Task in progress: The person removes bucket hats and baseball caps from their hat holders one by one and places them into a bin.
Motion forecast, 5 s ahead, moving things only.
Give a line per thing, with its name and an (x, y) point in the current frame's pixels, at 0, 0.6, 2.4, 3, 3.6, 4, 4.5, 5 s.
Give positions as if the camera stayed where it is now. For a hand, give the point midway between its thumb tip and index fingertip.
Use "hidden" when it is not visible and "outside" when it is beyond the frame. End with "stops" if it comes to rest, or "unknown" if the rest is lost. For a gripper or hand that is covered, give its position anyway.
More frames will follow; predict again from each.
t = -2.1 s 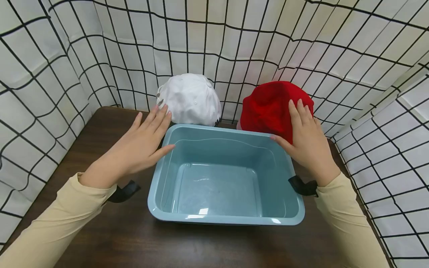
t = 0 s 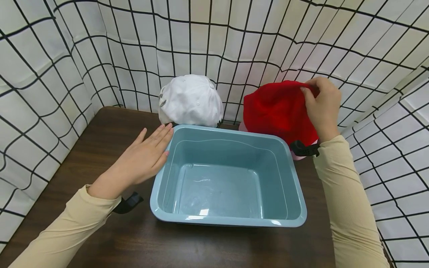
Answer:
red bucket hat: (279, 112) (279, 113) (264, 122) (260, 128) (251, 136) (250, 140) (245, 147) (238, 158)
right hand: (295, 84) (294, 88) (255, 136) (246, 150) (234, 163) (229, 170) (224, 180) (214, 182)

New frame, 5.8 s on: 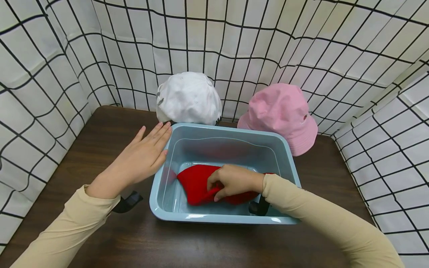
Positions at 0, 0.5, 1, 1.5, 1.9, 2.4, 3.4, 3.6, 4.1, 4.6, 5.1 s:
red bucket hat: (206, 184) (211, 190) (221, 189) stops
right hand: (203, 195) (211, 202) (214, 190) (218, 177) (220, 169) (229, 162) (256, 148) (262, 142) (268, 136) (275, 131) (283, 122)

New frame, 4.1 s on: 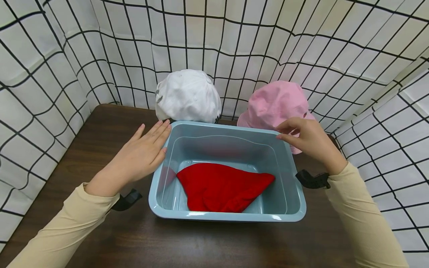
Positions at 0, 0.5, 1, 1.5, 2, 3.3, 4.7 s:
right hand: (268, 134) (275, 130) (283, 120) (289, 108) (286, 101) (291, 97) (304, 84)

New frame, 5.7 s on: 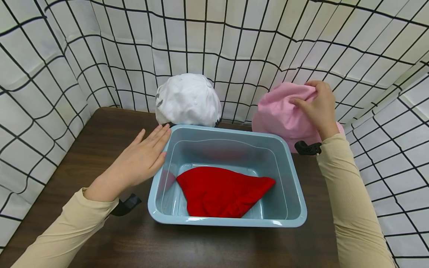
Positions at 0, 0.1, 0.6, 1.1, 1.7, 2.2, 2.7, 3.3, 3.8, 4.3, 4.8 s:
pink bucket hat: (286, 114) (285, 114) (289, 109) (286, 109) (283, 116) (281, 116) (278, 118) (266, 110) (256, 116) (254, 124) (250, 132)
right hand: (289, 92) (290, 92) (302, 83) (304, 86) (286, 101) (284, 105) (270, 113) (270, 108) (247, 137) (240, 159) (227, 169)

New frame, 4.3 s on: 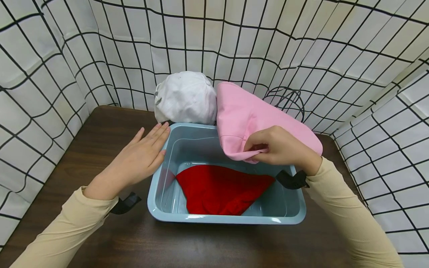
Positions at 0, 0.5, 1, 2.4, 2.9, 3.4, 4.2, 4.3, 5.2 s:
pink bucket hat: (253, 122) (249, 130) (251, 136) (239, 151) (233, 153) (229, 155) (208, 175) (209, 175) (216, 180)
right hand: (239, 157) (226, 167) (222, 174) (208, 198) (203, 201) (199, 204) (199, 209) (201, 208) (226, 206)

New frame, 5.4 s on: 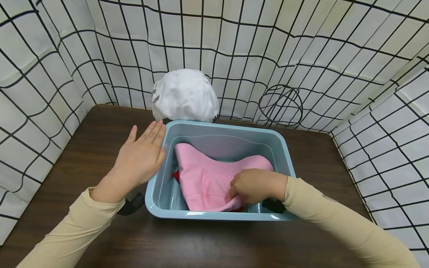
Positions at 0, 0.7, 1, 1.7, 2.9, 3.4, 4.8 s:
right hand: (226, 204) (221, 193) (218, 187) (218, 159) (214, 113) (208, 98) (201, 95)

